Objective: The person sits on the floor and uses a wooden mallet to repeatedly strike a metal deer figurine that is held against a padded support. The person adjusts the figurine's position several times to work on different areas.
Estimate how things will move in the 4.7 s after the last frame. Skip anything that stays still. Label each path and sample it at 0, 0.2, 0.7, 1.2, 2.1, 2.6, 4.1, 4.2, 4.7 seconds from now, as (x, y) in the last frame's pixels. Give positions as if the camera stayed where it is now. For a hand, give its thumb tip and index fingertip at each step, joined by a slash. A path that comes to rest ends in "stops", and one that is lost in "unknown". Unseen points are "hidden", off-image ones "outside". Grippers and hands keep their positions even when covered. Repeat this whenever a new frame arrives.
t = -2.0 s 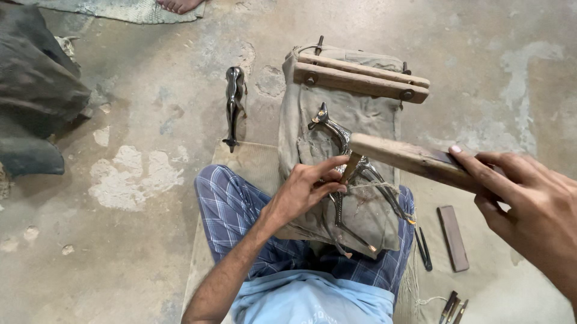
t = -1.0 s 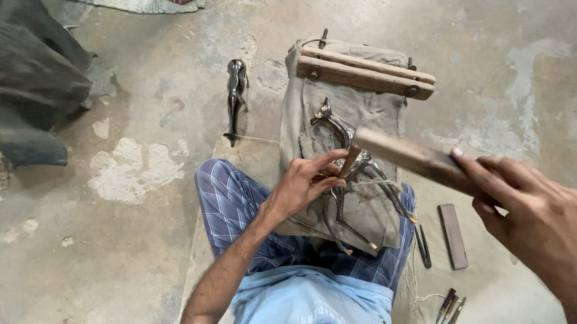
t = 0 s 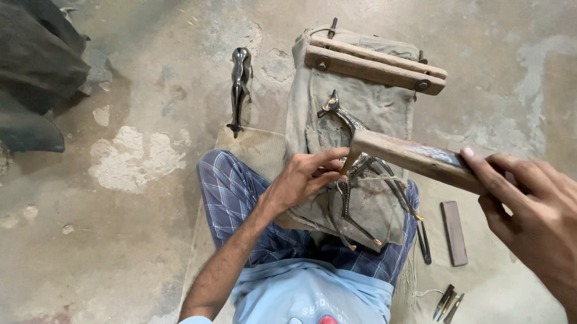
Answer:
wooden mallet stick: (428, 162) (427, 166) (429, 162) (435, 161) (431, 154) (410, 155) (396, 130) (390, 148) (520, 170)
brass punch chisel: (349, 162) (350, 167) (352, 163) (353, 165) (348, 161) (343, 161) (334, 160) (330, 163) (284, 106)
left hand: (341, 178)/(352, 149) (342, 179)/(353, 151) (340, 178)/(352, 149) (339, 181)/(353, 151) (335, 177)/(350, 149) (333, 178)/(345, 148) (330, 180)/(342, 152) (329, 180)/(340, 155) (296, 126)/(283, 99)
right hand: (482, 195)/(467, 153) (483, 196)/(468, 154) (481, 194)/(471, 150) (480, 198)/(469, 156) (475, 192)/(460, 148) (477, 184)/(455, 140) (469, 169)/(440, 116) (467, 168)/(431, 122) (493, 205)/(509, 186)

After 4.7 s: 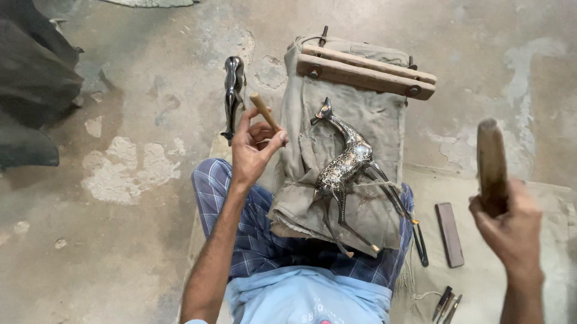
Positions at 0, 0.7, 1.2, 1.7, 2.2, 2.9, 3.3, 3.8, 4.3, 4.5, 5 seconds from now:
wooden mallet stick: (492, 167) (450, 290) stops
brass punch chisel: (268, 117) (316, 111) (320, 106) (324, 93) (355, 101) outside outside (460, 59) (464, 49) (467, 46) (411, 91)
engraved metal deer figurine: (347, 164) (366, 164) (360, 162) (358, 166) (394, 183) (416, 110) (408, 99) (421, 172) (428, 139) (430, 137) (463, 129)
thin beige rope: (371, 184) (371, 184) (384, 178) (427, 222) (409, 272) (392, 231) (452, 319) (497, 159) (414, 117) (412, 114) (419, 115)
left hand: (281, 136)/(267, 111) (333, 108)/(326, 106) (334, 109)/(322, 112) (330, 100)/(319, 101) (366, 106)/(349, 120) outside/(384, 17) outside/(382, 2) (472, 69)/(419, 79) (468, 58)/(427, 66) (473, 59)/(428, 65) (420, 97)/(417, 85)
right hand: (473, 201)/(487, 182) (417, 207)/(417, 195) (428, 148)/(418, 139) (418, 208)/(420, 202) (370, 250)/(377, 244) (392, 179)/(390, 165) (395, 283)/(387, 282) (477, 141)/(479, 126) (416, 174)/(417, 176) (412, 168)/(411, 168) (414, 176)/(412, 166)

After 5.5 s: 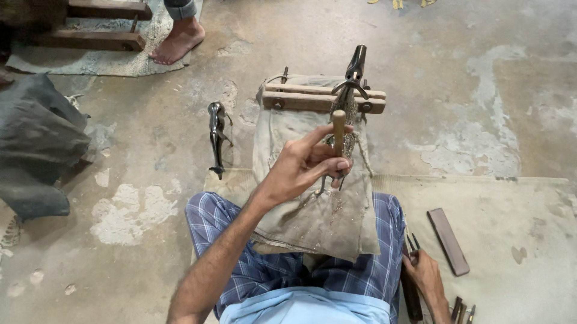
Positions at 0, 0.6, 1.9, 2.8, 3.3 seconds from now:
wooden mallet stick: (411, 288) (437, 220) (444, 178) (452, 164) (471, 153)
brass punch chisel: (338, 140) (358, 150) (364, 158) (364, 152) (362, 151)
left hand: (343, 161)/(347, 121) (349, 169)/(360, 133) (352, 175)/(367, 145) (349, 172)/(362, 141) (348, 170)/(359, 140)
right hand: (402, 258)/(413, 253) (429, 242)/(437, 235) (492, 207)/(483, 161) (505, 199)/(512, 149) (510, 196)/(509, 137)

